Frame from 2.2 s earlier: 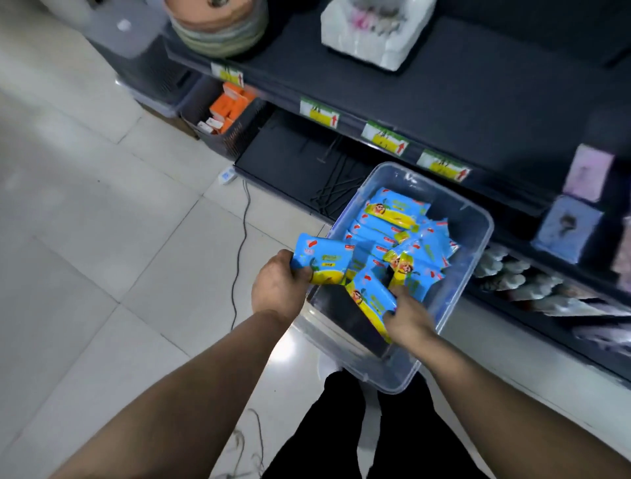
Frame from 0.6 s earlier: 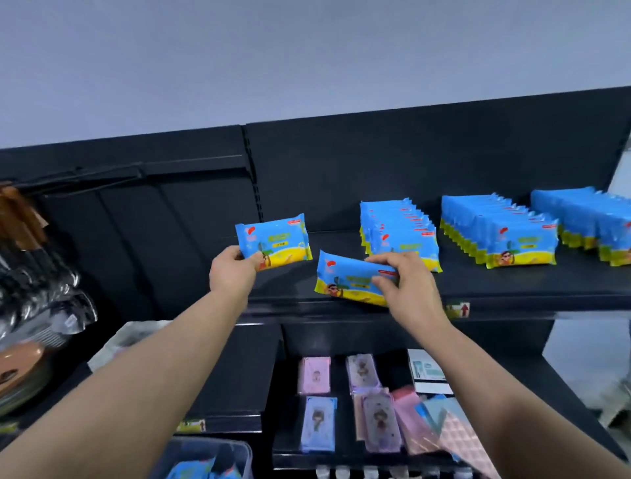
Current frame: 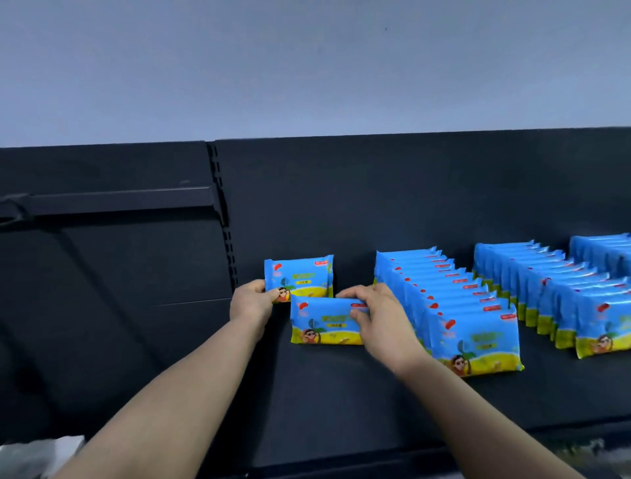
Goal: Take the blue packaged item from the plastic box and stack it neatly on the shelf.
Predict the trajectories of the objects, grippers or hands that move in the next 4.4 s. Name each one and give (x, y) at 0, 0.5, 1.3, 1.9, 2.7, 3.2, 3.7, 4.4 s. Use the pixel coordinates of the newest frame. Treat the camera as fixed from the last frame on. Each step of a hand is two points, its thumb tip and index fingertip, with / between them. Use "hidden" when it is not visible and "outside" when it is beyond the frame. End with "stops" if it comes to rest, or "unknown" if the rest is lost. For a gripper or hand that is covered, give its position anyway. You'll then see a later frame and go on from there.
blue and yellow wipes pack: (300, 278) (301, 265) (301, 262) hidden hidden hidden hidden hidden
blue and yellow wipes pack: (327, 322) (305, 295) (307, 286) (301, 276) stops
left hand: (279, 288)/(282, 286) (288, 283)/(278, 294) (281, 287)/(261, 294) outside/(218, 478) outside outside outside outside
right hand: (355, 309)/(337, 298) (323, 276)/(311, 265) (331, 308)/(337, 282) outside/(298, 457) outside outside outside outside

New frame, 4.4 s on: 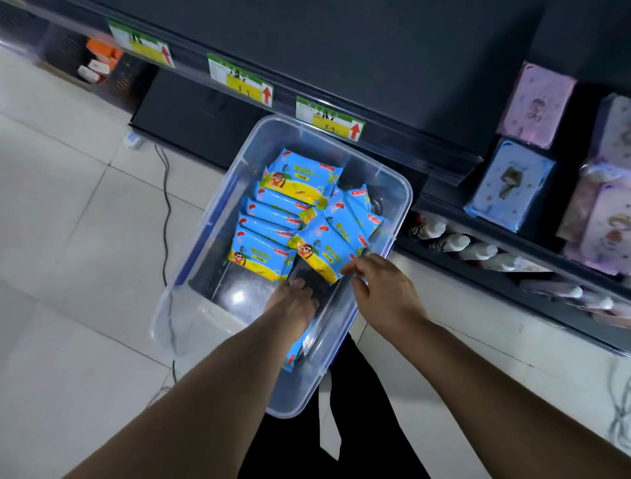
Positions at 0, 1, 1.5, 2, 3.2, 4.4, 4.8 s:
blue and yellow wipes pack: (296, 351) (204, 297) (202, 292) (196, 304) hidden hidden hidden
blue and yellow wipes pack: (325, 249) (334, 253) (288, 257) (319, 271) hidden hidden hidden
left hand: (304, 311)/(312, 294) (184, 295)/(177, 283) (172, 296)/(170, 279) (177, 287)/(174, 268) unknown
right hand: (356, 276)/(343, 269) (282, 261)/(287, 240) (299, 261)/(300, 242) (352, 293)/(351, 262) unknown

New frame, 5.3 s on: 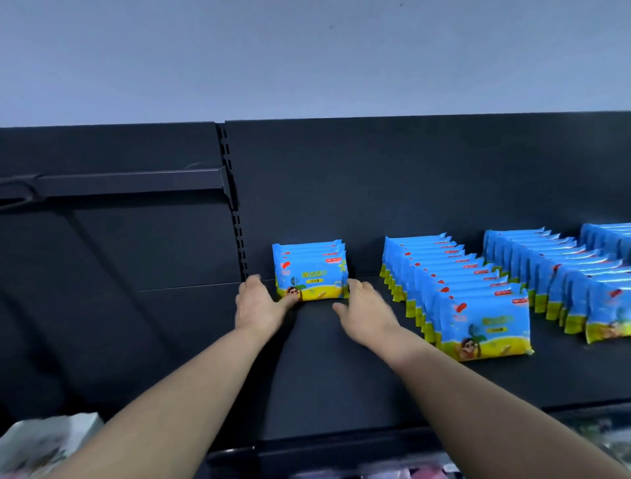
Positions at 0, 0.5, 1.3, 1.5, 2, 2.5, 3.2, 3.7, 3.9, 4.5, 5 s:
left hand: (297, 294)/(258, 276) (246, 448)/(241, 432) outside outside outside outside outside outside outside outside outside
right hand: (335, 301)/(348, 283) (316, 442)/(302, 408) outside outside outside outside outside outside outside outside outside

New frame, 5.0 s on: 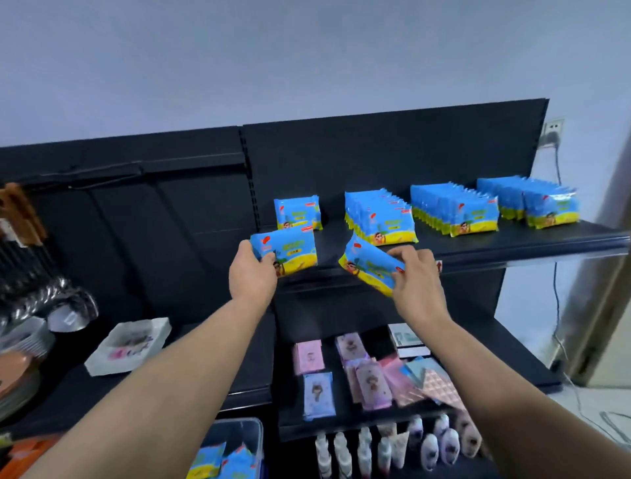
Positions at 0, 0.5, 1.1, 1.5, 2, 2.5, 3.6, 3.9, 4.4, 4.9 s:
blue and yellow wipes pack: (286, 251) (283, 229) (300, 210) (297, 203) (296, 204) hidden hidden hidden hidden hidden
blue and yellow wipes pack: (371, 265) (343, 239) (313, 235) (307, 231) (304, 228) (294, 221) stops
left hand: (266, 250)/(260, 253) (265, 227)/(261, 228) (285, 219)/(287, 214) (287, 209)/(277, 212) (306, 223)/(281, 214) (277, 231)/(272, 229) outside outside outside outside
right hand: (398, 270)/(391, 253) (372, 229)/(359, 217) (326, 220)/(317, 213) (311, 214)/(324, 191) (305, 218)/(321, 204) (309, 236)/(312, 232) (220, 453)/(211, 445) outside/(207, 472) (211, 469)/(213, 458) (207, 468)/(217, 444)

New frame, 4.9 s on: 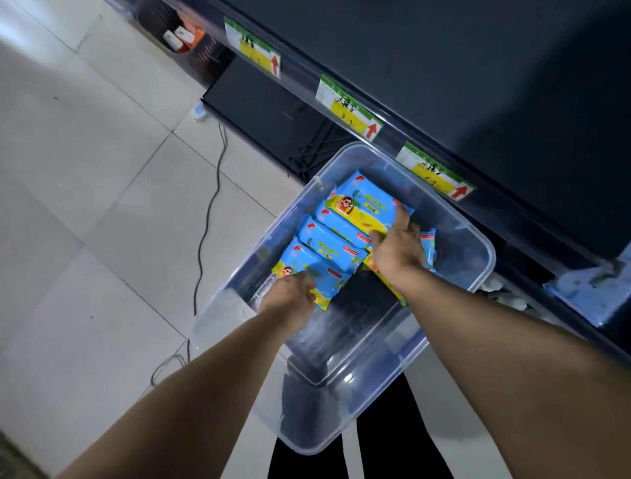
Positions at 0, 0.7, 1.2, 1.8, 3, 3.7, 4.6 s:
blue and yellow wipes pack: (308, 274) (317, 282) (317, 288) (293, 307) hidden hidden hidden
blue and yellow wipes pack: (367, 206) (364, 235) (360, 240) (384, 285) hidden hidden hidden
left hand: (308, 288)/(312, 279) (297, 288)/(310, 253) (295, 264)/(302, 248) (271, 310)/(265, 282) unknown
right hand: (377, 230)/(402, 206) (384, 254)/(402, 221) (382, 256)/(388, 225) (414, 311)/(418, 267) unknown

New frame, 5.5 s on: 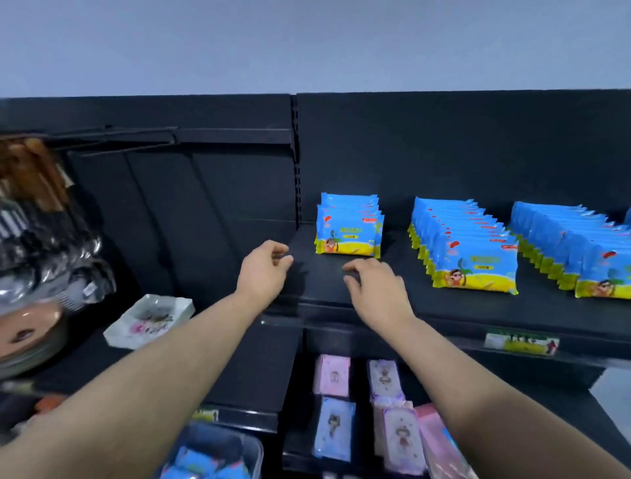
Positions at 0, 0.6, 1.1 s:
left hand: (288, 257)/(286, 249) outside outside
right hand: (348, 274)/(345, 265) (271, 473)/(256, 462) outside

